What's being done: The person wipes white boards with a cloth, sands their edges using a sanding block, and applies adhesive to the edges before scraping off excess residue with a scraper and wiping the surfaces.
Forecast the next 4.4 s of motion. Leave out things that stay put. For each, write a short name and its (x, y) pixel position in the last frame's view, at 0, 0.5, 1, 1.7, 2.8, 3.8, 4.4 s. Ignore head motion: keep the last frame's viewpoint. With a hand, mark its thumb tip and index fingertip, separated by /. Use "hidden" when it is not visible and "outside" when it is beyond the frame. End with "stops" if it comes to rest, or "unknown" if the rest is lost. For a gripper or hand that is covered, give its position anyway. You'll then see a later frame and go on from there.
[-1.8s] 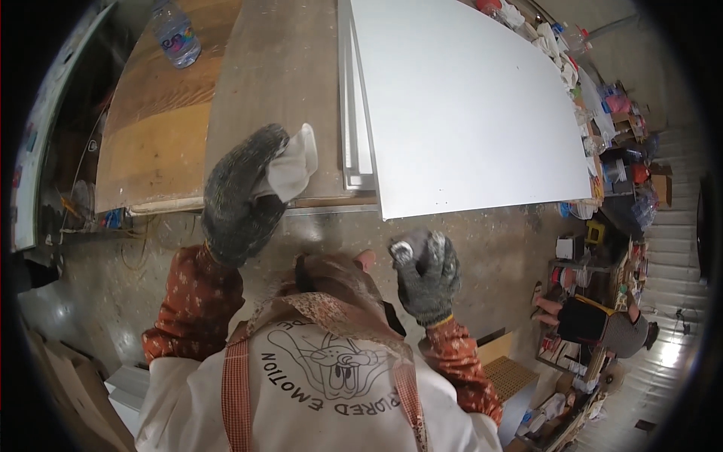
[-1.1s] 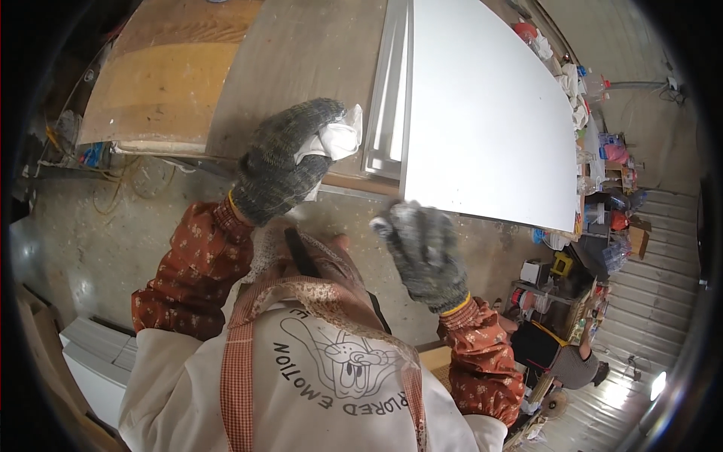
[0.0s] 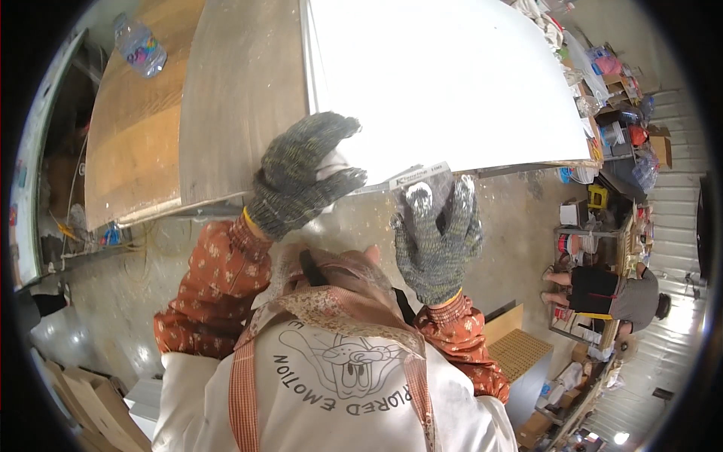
white wiping cloth: (333, 165) (333, 155) (328, 156) (481, 110) (482, 75) (561, 99) (558, 97)
dark sanding block: (421, 186) (524, 160) (524, 163) (547, 159) hidden (591, 139) (593, 143)
left hand: (357, 174)/(355, 129) (339, 180)/(340, 132) (342, 186)/(341, 134) (457, 116)/(470, 93) (473, 75)/(454, 55) (553, 101)/(558, 85) (587, 138)/(601, 116)
right hand: (405, 222)/(424, 189) (500, 170)/(513, 149) (501, 174)/(515, 152) (544, 174)/(553, 157) (585, 190)/(592, 181) (590, 156)/(594, 146) (589, 100)/(588, 94)

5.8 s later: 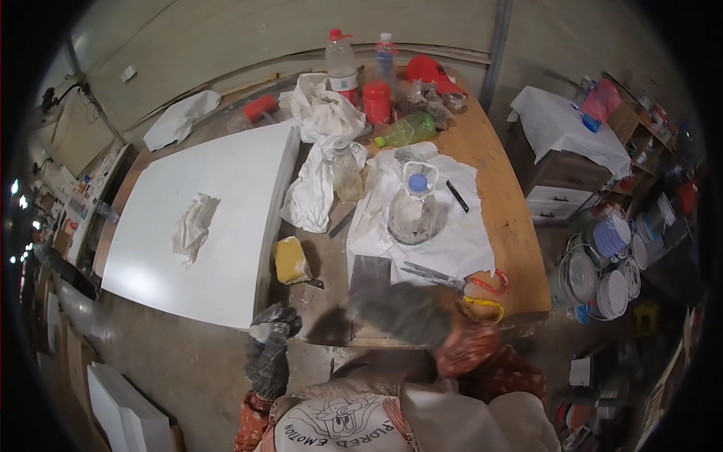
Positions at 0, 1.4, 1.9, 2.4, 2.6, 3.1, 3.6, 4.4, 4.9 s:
small white glue bottle: (263, 330) (175, 421) (141, 419) (122, 367) (116, 343) (113, 319) (118, 315) (118, 327) (117, 323)
small metal scraper blade: hidden (187, 256) (119, 282) stops
left hand: (285, 329)/(279, 306) (175, 417)/(170, 416) (141, 412)/(139, 411) (124, 365)/(124, 364) (116, 343)/(118, 339) (112, 322)/(115, 316) (117, 318)/(120, 311) (118, 329)/(120, 323) (117, 324)/(120, 319)
right hand: (373, 315)/(350, 305) (172, 242)/(167, 225) (120, 284)/(119, 280) (120, 281)/(122, 278) (121, 280)/(122, 277) (124, 277)/(125, 275) (120, 283)/(123, 279) (120, 277)/(124, 278) (130, 289)/(133, 286)

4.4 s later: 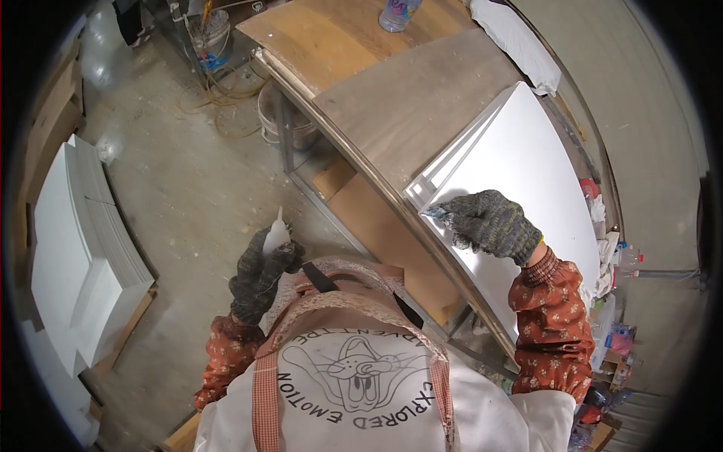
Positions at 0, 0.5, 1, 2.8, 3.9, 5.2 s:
small white glue bottle: (277, 236) (293, 241) (291, 252) (382, 202) (390, 199) (405, 206)
small metal scraper blade: (433, 212) (428, 211) (424, 209) (433, 220) (481, 223) (483, 228)
left hand: (283, 250)/(285, 229) (304, 254)/(304, 232) (302, 265)/(301, 245) (367, 210)/(393, 191) (379, 211)/(396, 192) (392, 203)/(404, 186)
right hand: (455, 227)/(440, 216) (440, 253)/(432, 236) (445, 218)/(444, 221) (447, 232)/(439, 220) (469, 254)/(484, 232) (475, 256)/(489, 236)

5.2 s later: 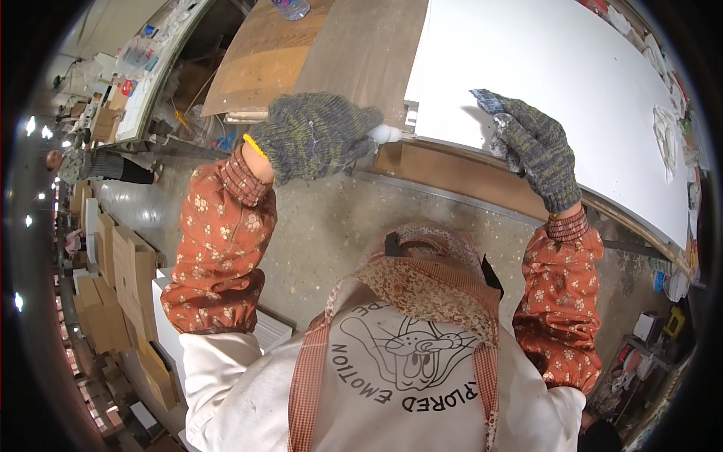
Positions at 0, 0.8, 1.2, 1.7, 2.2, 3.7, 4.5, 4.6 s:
small white glue bottle: (384, 134) (396, 129) (376, 130) (385, 37) (456, 44) (458, 44) (465, 51) (469, 53)
small metal scraper blade: (483, 98) (493, 100) (481, 95) (437, 154) (448, 145) (451, 140) (450, 134) (451, 133)
left hand: (368, 142)/(371, 120) (378, 136)/(382, 114) (359, 143)/(364, 118) (389, 63)/(391, 47) (468, 66)/(462, 49) (476, 66)/(460, 46) (475, 69)/(470, 46) (481, 74)/(469, 44)
right hand: (500, 131)/(496, 100) (508, 135)/(506, 110) (497, 131)/(488, 105) (452, 163)/(450, 147) (461, 157)/(463, 146) (467, 156)/(464, 148) (471, 152)/(472, 137) (472, 149)/(473, 133)

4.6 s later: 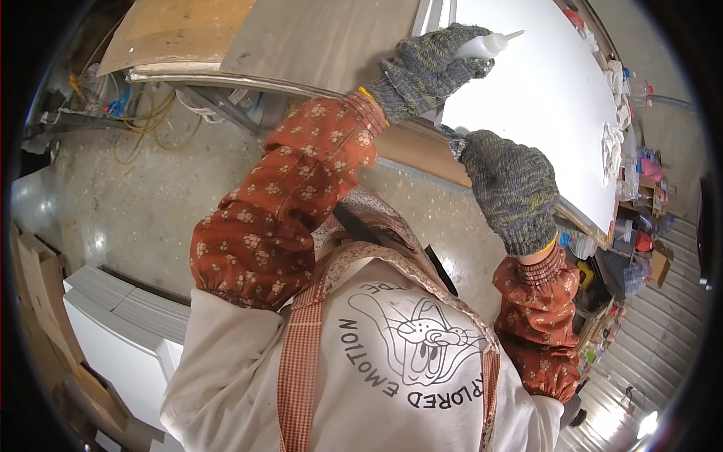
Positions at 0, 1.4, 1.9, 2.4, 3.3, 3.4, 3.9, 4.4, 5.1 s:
white wiping cloth: (611, 149) (611, 149) (610, 138) (468, 121) (444, 102) (488, 86) (371, 146) (433, 103) (442, 176)
small white glue bottle: (482, 46) (440, 38) (469, 19) (501, 8) (515, 13) (511, 13) (508, 12) (513, 17) (522, 23)
small metal scraper blade: (447, 133) (551, 145) hidden hidden hidden hidden hidden (434, 129) hidden
left hand: (492, 75)/(482, 36) (446, 63)/(440, 29) (503, 36)/(492, 25) (516, 33)/(498, 14) (532, 45)/(518, 19) (523, 31)/(509, 11) (524, 29)/(502, 5) (533, 40)/(507, 12) (535, 44)/(519, 19)
right hand: (471, 159)/(473, 140) (556, 160)/(546, 153) (605, 142)/(613, 139) (492, 167)/(477, 137) (495, 157)/(494, 106) (502, 133)/(533, 94) (409, 183)/(399, 138) (469, 157)/(462, 113) (459, 219)/(473, 176)

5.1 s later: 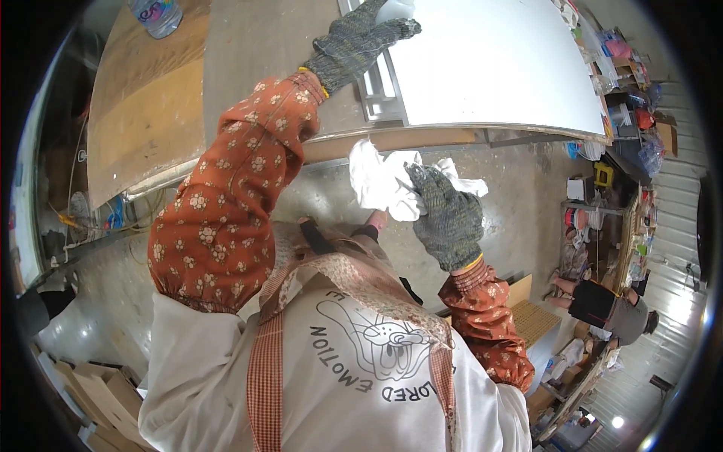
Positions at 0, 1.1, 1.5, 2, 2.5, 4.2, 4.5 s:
white wiping cloth: (390, 181) (397, 110) (365, 160) (543, 202) (587, 234) (621, 121) (622, 121)
small white glue bottle: (395, 10) (380, 18) (373, 10) (384, 3) (538, 16) (584, 77) (593, 80)
small metal scraper blade: hidden (380, 125) (342, 174) hidden hidden hidden hidden
left hand: (414, 25)/(394, 5) (366, 128)/(389, 124) (386, 21)/(384, 10) (394, 23)/(392, 5) (538, 30)/(532, 15) (583, 77)/(578, 68) (611, 122)/(600, 109)
right hand: (422, 207)/(414, 169) (403, 144)/(400, 107) (360, 168)/(357, 131) (492, 215)/(507, 196) (564, 241)/(565, 239) (609, 128)/(611, 120) (608, 127)/(610, 117)

